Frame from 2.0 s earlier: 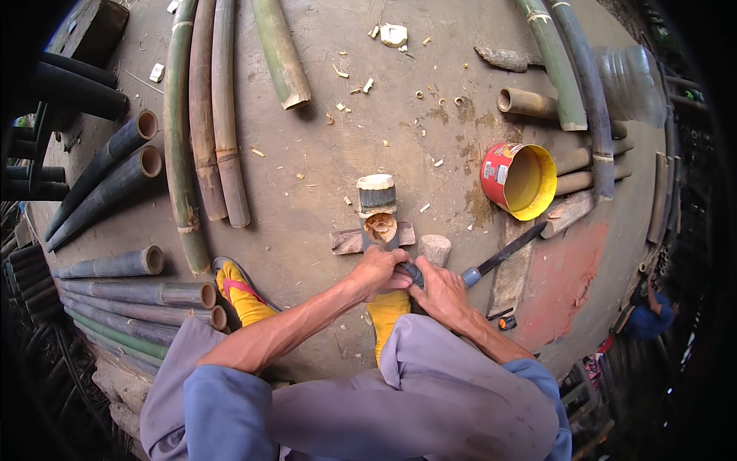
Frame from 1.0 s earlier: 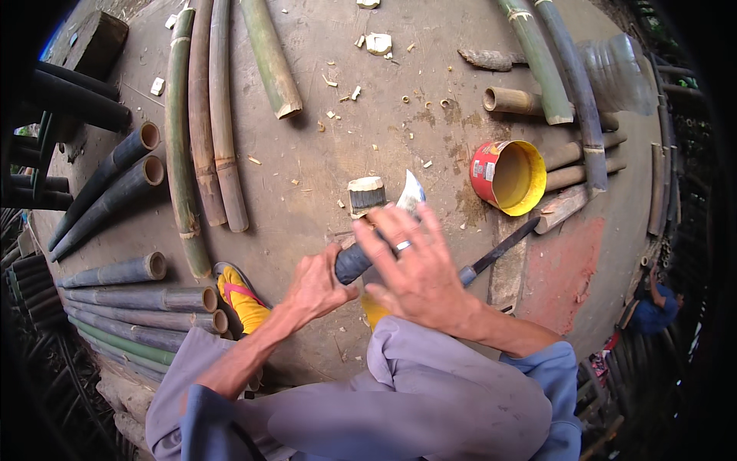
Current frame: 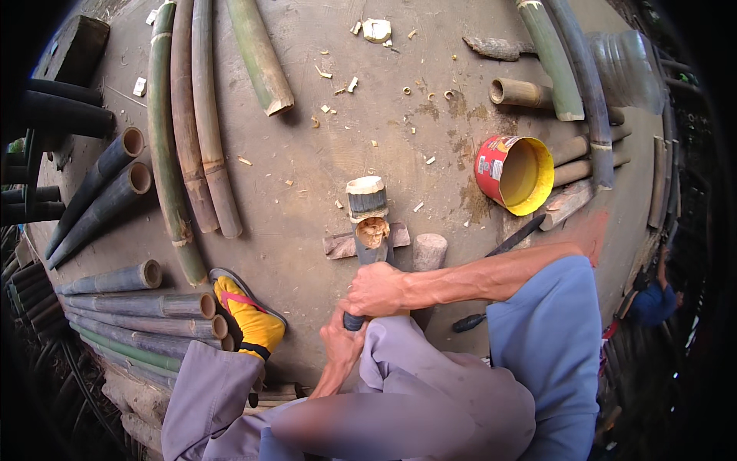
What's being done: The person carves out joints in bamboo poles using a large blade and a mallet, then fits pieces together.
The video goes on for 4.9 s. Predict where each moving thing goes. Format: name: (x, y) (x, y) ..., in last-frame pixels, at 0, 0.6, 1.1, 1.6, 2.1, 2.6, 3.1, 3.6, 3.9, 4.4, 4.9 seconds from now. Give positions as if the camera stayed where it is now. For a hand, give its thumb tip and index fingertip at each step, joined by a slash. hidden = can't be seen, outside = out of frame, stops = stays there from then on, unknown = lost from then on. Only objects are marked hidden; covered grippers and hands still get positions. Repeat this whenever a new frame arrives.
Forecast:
curved knife with black wrapped handle: (359, 297) (312, 259) (328, 226) (350, 252) (492, 283) (487, 292) stops
green bamboo pole: (257, 52) (257, 52) (257, 52) (257, 52) (232, 2) (274, 84) (325, 171) (471, 144) (543, 270) (559, 231) (482, 324)
left hand: (364, 315)/(348, 300) (293, 277)/(290, 259) (286, 236)/(291, 220) (349, 309)/(331, 287) (291, 94)/(259, 99) (365, 237)/(318, 231) (326, 144)/(340, 123) (516, 359)/(501, 197) (500, 397)/(547, 359) (497, 406)/(532, 374) (477, 375)/(472, 335)
right hand: (358, 299)/(353, 293) (325, 254)/(308, 245) (328, 237)/(320, 214) (398, 302)/(433, 233) (486, 276)/(499, 279) (433, 244)/(435, 224) (415, 337)/(412, 287) (376, 245)/(390, 205) (432, 245)/(457, 210) unknown

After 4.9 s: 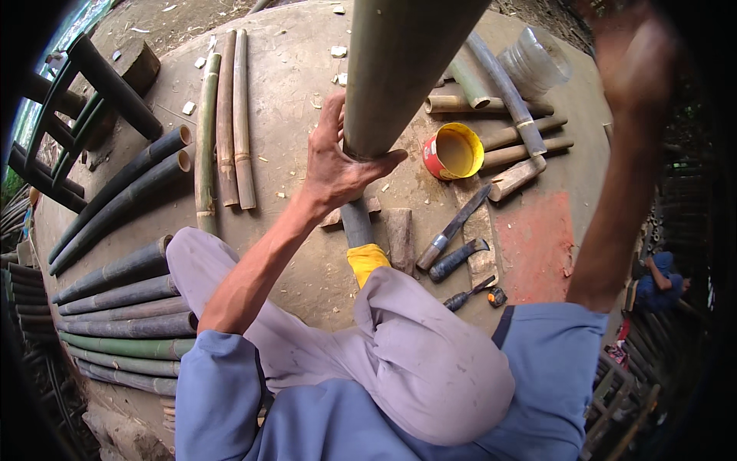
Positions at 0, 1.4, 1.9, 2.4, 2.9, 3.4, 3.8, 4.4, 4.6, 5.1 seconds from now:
curved knife with black wrapped handle: (457, 258) (472, 177) (391, 205) (404, 216) (400, 215) (392, 189) (388, 212) (367, 189) (333, 206) (301, 206)
green bamboo pole: (380, 109) (305, 129) stops
left hand: (400, 154)/(371, 104) (317, 165)/(311, 156) (386, 201)/(396, 208) (374, 196)/(361, 190) (379, 225)/(378, 212) (374, 197)/(385, 194) (374, 209)/(388, 210) (387, 224)/(367, 208) (310, 229)/(304, 213) (279, 207)/(282, 201)

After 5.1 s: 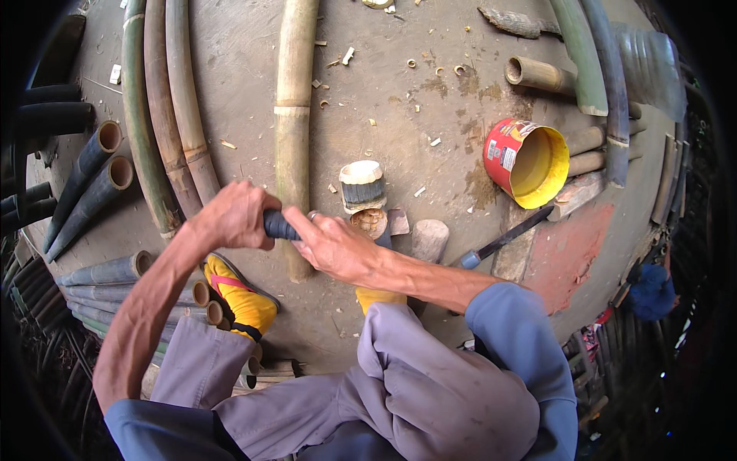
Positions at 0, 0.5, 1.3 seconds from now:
curved knife with black wrapped handle: (294, 227) (362, 286) (491, 264)
left hand: (262, 238)/(265, 222) (371, 307)/(353, 289) (303, 207)/(268, 184)
right hand: (303, 245)/(294, 219) (363, 292)/(354, 289) (485, 266)/(512, 269)

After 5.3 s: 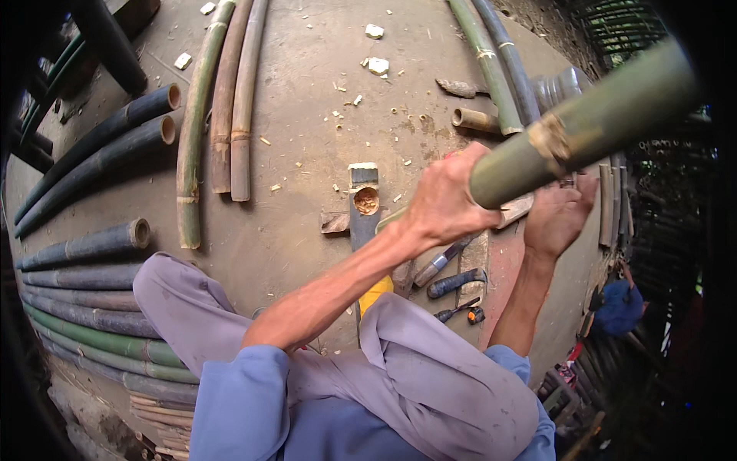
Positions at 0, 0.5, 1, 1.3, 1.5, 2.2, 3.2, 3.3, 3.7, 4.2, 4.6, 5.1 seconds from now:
green bamboo pole: (524, 159) (264, 141) (314, 142) stops
chisel with black handle: (453, 311) (443, 319) (440, 276) (416, 236) (411, 229) (409, 241) (402, 235) (381, 208) (401, 221) (385, 200) (423, 224) (406, 229)
wooden log mallet: (402, 277) (402, 277) (402, 277) (402, 277) (407, 273) (431, 274) (481, 306) (436, 266) (486, 257) (441, 246) (485, 243) (493, 264)
left hand: (488, 209)/(489, 170) (272, 182)/(257, 167) (425, 265)/(456, 254) (413, 251)/(436, 228) (410, 247)/(433, 223) (403, 251)/(427, 234) (408, 254)/(417, 236) (408, 247)/(411, 230) (414, 235)/(420, 219) (424, 232)/(421, 217) (437, 230)/(440, 219) (425, 238)/(425, 226)
right hand: (580, 194)/(558, 170) (436, 320)/(444, 325) (441, 289)/(452, 275) (411, 287)/(427, 275) (389, 287)/(416, 268) (413, 307)/(434, 282) (424, 317)/(473, 279) (418, 309)/(460, 259) (445, 309)/(488, 251) (424, 295)/(463, 240) (456, 285)/(491, 245) (455, 304)/(487, 269)

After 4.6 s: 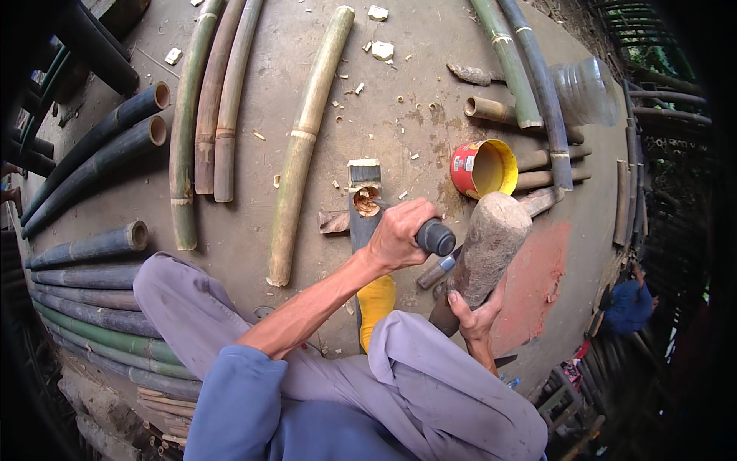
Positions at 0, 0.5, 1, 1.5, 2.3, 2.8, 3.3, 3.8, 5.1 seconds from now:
chisel with black handle: (417, 228) (399, 232) (384, 219) (394, 183) (393, 252) (387, 249) (375, 237) (380, 218) (356, 107)
wooden log mallet: (484, 256) (490, 280) (439, 276) (481, 247) (463, 270) (438, 285) (363, 356) (381, 304) (473, 135)
left hand: (432, 234)/(435, 223) (421, 240)/(420, 229) (419, 232)/(409, 215) (401, 203)/(404, 191) (390, 273)/(405, 258) (385, 271)/(401, 259) (383, 268)/(395, 245) (399, 247)/(401, 229) (376, 92)/(351, 84)
right hand: (452, 295)/(492, 250) (451, 313)/(488, 274) (416, 295)/(453, 245) (443, 280)/(486, 225) (439, 314)/(484, 257) (433, 318)/(473, 261) (401, 352)/(398, 295) (405, 311)/(421, 248) (472, 187)/(495, 132)

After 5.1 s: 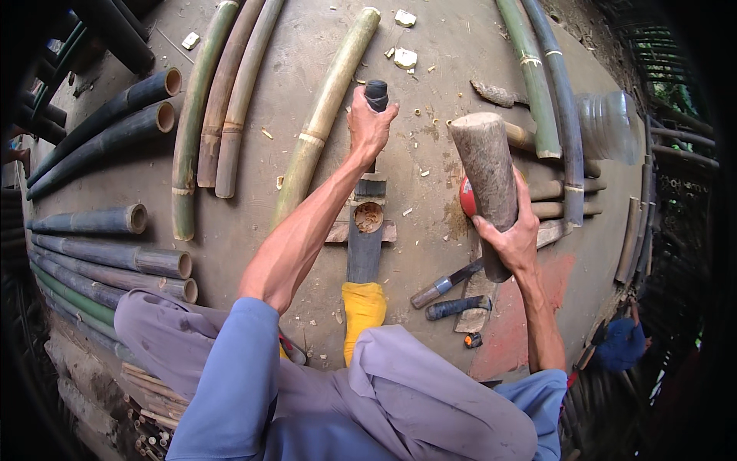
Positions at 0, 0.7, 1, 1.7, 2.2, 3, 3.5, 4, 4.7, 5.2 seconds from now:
chisel with black handle: (374, 118) (367, 133) (366, 135) (372, 137) (371, 125) (371, 132) (367, 133) (368, 129) (361, 135) (369, 129)
wooden log mallet: (489, 179) (418, 82) (419, 65) (419, 68) (447, 76) (431, 69) (416, 80) (452, 76) (464, 64) (439, 72)
left hand: (397, 105)/(372, 93) (386, 123)/(369, 114) (385, 127)/(372, 124) (389, 130)/(377, 132) (387, 120)/(364, 108) (387, 129)/(369, 119) (382, 130)/(365, 121) (384, 127)/(365, 117) (380, 135)/(361, 122) (382, 130)/(364, 115)
right hand: (480, 220)/(513, 165) (431, 108)/(431, 59) (424, 92)/(429, 41) (427, 95)/(425, 48) (444, 99)/(461, 55) (426, 89)/(438, 43) (431, 108)/(428, 57) (449, 99)/(465, 55) (444, 68)/(467, 30) (425, 98)/(436, 49)

